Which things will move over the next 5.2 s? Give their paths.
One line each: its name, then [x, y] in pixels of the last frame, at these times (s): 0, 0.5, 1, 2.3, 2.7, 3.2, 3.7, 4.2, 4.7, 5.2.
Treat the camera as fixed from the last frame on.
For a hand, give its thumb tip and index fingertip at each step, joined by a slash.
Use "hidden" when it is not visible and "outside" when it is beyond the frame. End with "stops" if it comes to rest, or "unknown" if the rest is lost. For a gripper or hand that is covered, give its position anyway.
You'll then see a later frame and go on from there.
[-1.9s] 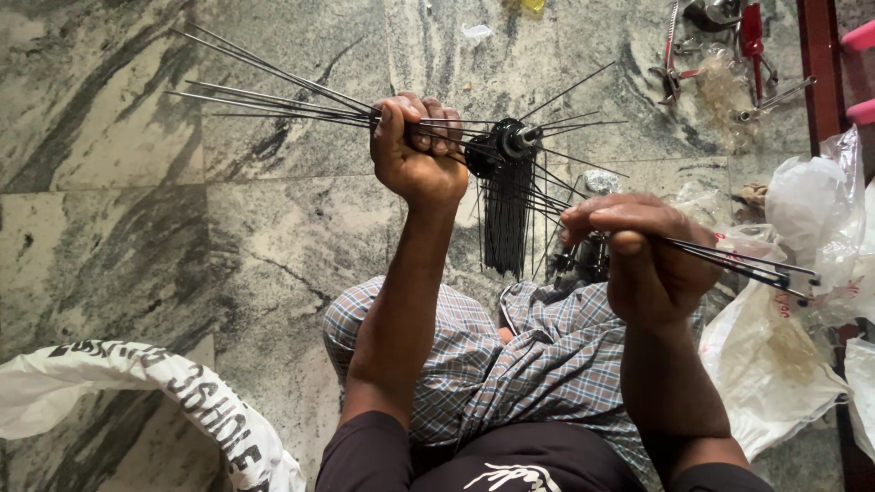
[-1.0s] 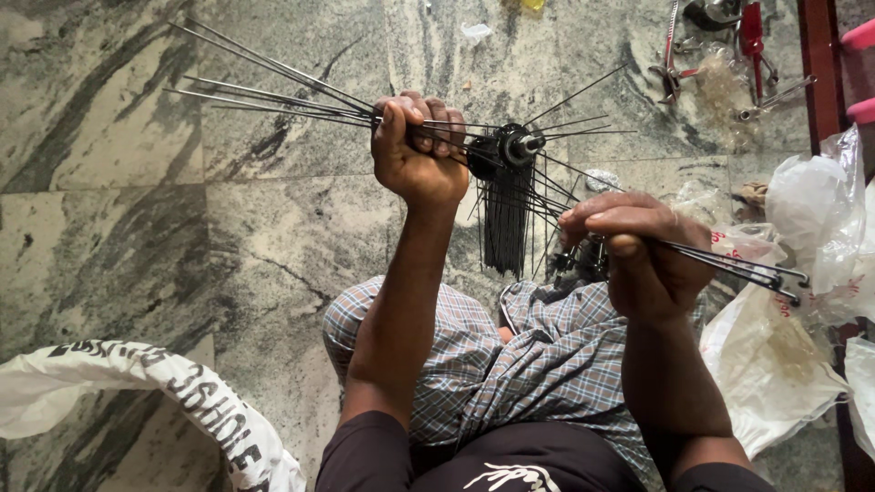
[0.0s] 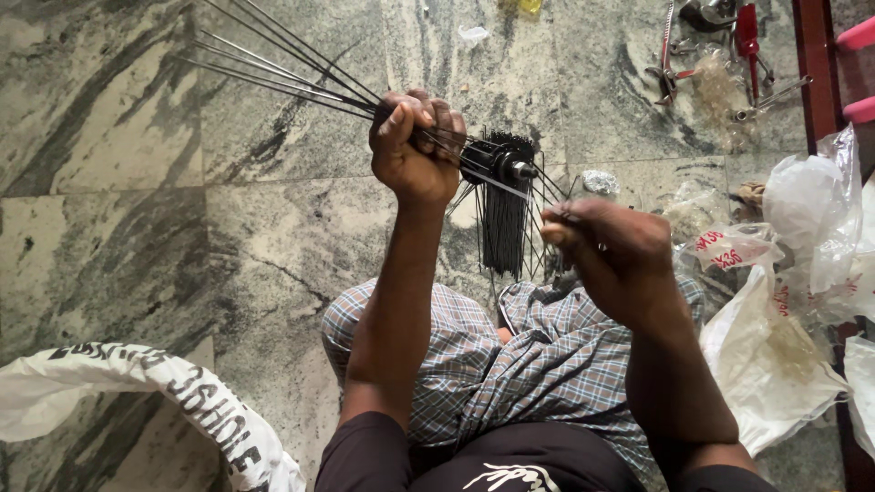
black bicycle hub with threaded spokes: [495, 164] [498, 160] [496, 159] [505, 182] [506, 182] [508, 179] [501, 165] [505, 168] [491, 162] [485, 165]
small bunch of black spokes: [567, 219] [581, 230] [549, 189] [623, 193] [628, 193] [587, 183] [727, 238] hidden hidden hidden
left hand: [399, 106]/[416, 122] [408, 109]/[421, 119] [405, 109]/[420, 123] [426, 110]/[443, 130] [429, 112]/[445, 129] [426, 107]/[442, 127] [397, 103]/[417, 123] [398, 106]/[420, 128] [410, 112]/[418, 122] [405, 120]/[415, 126]
right hand: [551, 227]/[553, 214] [557, 228]/[549, 216] [529, 209]/[533, 181] [605, 191]/[588, 173] [606, 192]/[593, 171] [565, 177]/[558, 161] [850, 266]/[793, 233] [618, 157]/[605, 134] [649, 127]/[644, 126] [511, 191]/[542, 175]

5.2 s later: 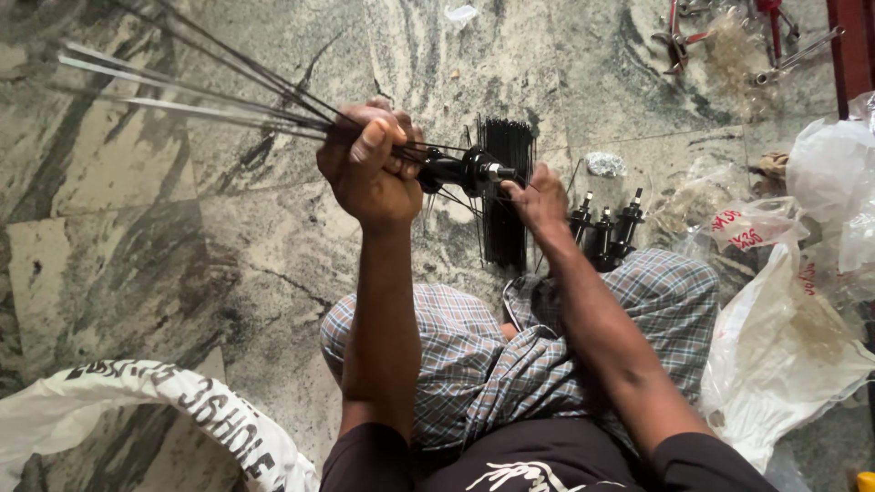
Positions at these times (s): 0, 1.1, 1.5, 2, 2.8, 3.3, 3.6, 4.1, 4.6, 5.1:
black bicycle hub with threaded spokes: [458, 171] [448, 175] [451, 178] [456, 168] [462, 168] [472, 184] [470, 188] [470, 194] [470, 192] [474, 187]
handful of black spokes: hidden [658, 149] [616, 149] [671, 235] [631, 256] [522, 168] [628, 201] [657, 233] [666, 215] [670, 197]
left hand: [371, 131]/[384, 135] [336, 97]/[356, 121] [341, 102]/[365, 126] [338, 117]/[364, 137] [342, 120]/[369, 137] [371, 102]/[390, 127] [374, 100]/[394, 128] [379, 99]/[399, 127] stops
right hand: [507, 184]/[539, 166] [640, 150]/[635, 146] [602, 152]/[602, 154] [683, 248]/[671, 211] [599, 248]/[598, 216] [511, 181]/[520, 174] [601, 194]/[585, 183] [635, 241]/[611, 201] [648, 226]/[622, 189] [660, 208]/[633, 180]

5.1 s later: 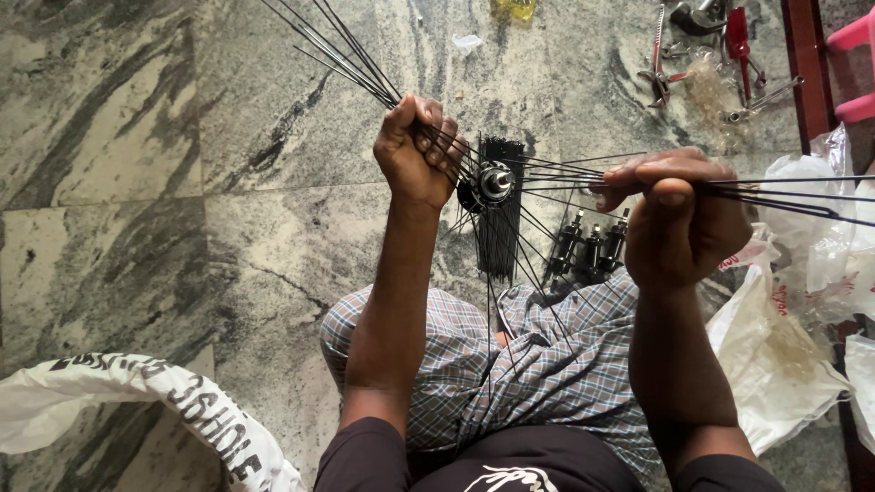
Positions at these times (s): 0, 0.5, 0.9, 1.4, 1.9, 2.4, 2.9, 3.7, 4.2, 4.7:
handful of black spokes: [684, 186] [560, 174] [695, 212] [671, 198] [570, 185] [715, 237] [682, 205] [633, 168] [705, 190] [711, 228]
left hand: [402, 97]/[420, 125] [399, 96]/[417, 124] [398, 100]/[413, 128] [399, 100]/[415, 129] [396, 101]/[414, 128] [401, 111]/[417, 131] [410, 113]/[426, 136] [410, 110]/[425, 135] [413, 109]/[428, 131] [421, 115]/[432, 132]
right hand: [676, 194]/[647, 172] [532, 181]/[544, 173] [685, 225]/[656, 182] [649, 203]/[623, 177] [569, 195]/[549, 172] [755, 268]/[739, 223] [686, 226]/[670, 184] [639, 181]/[622, 158] [705, 187]/[687, 181] [729, 245]/[694, 206]

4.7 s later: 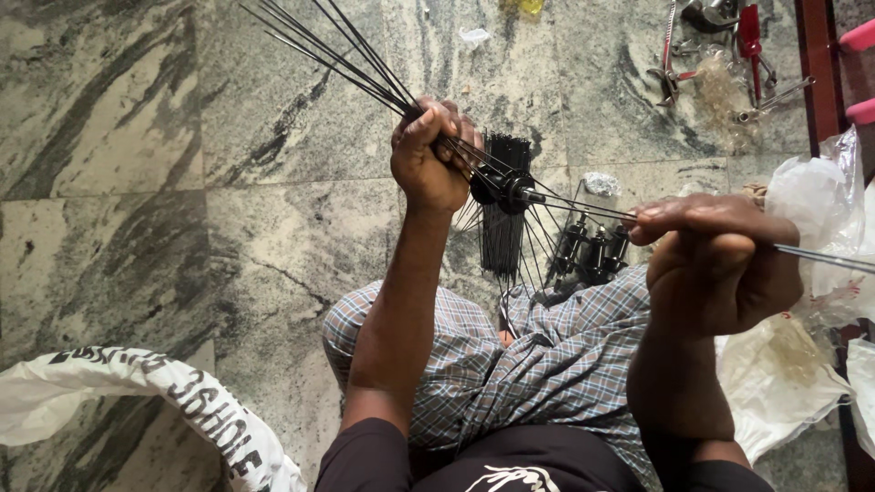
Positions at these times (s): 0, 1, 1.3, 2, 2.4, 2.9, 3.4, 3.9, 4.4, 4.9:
single black spoke: [565, 223] [565, 223] [565, 223] hidden hidden hidden hidden [561, 203] [720, 229] [680, 282]
right hand: [743, 258]/[708, 216] [661, 238]/[699, 179] [582, 247]/[608, 169] [569, 191]/[571, 196] [554, 187]/[552, 200] [550, 196]/[553, 194] [554, 191]/[552, 205] [553, 194]/[557, 202] [747, 235]/[757, 231] [688, 294]/[718, 284]

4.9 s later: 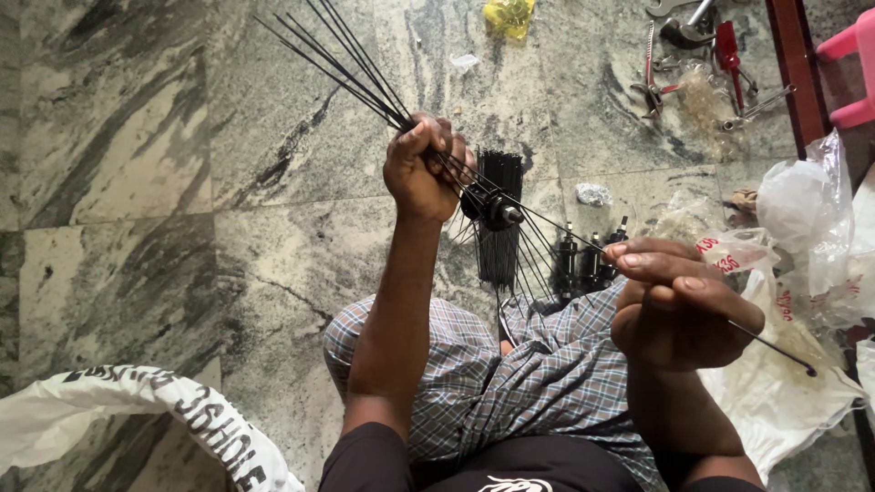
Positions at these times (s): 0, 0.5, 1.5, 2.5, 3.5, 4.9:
black bicycle hub with threaded spokes: [489, 206] [488, 205] [551, 262] [600, 272] [666, 292] [625, 226]
single black spoke: [656, 279] [595, 307] hidden hidden hidden hidden
left hand: [418, 124]/[431, 145] [424, 125]/[435, 141] [591, 200]/[586, 192] [675, 248]/[649, 196] [649, 215]/[630, 245] [582, 247]/[577, 251]
right hand: [663, 289]/[690, 278] [588, 334]/[619, 321] [558, 180]/[541, 201] [652, 211]/[631, 192] [740, 227]/[712, 201] [807, 182]/[766, 170]

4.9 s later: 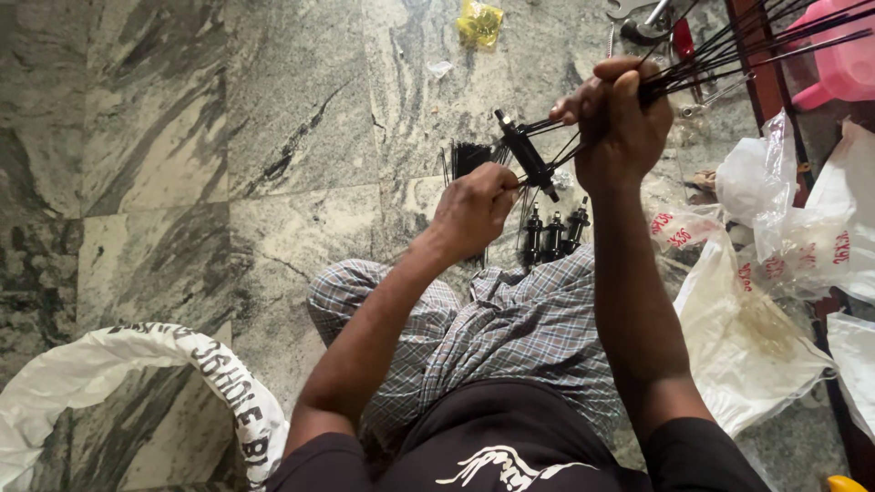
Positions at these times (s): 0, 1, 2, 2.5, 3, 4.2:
black bicycle hub with threaded spokes: [526, 154] [474, 166] [448, 180] [474, 179] [480, 171] [389, 91]
left hand: [511, 189]/[508, 195] [508, 140]/[506, 112] [450, 119]/[468, 113] [485, 110]/[506, 97] [484, 42]/[483, 69] outside
right hand: [638, 78]/[610, 76] [441, 127]/[442, 100] [474, 208]/[477, 205] [490, 102]/[494, 107] [532, 179]/[456, 170] [387, 186]/[350, 135]

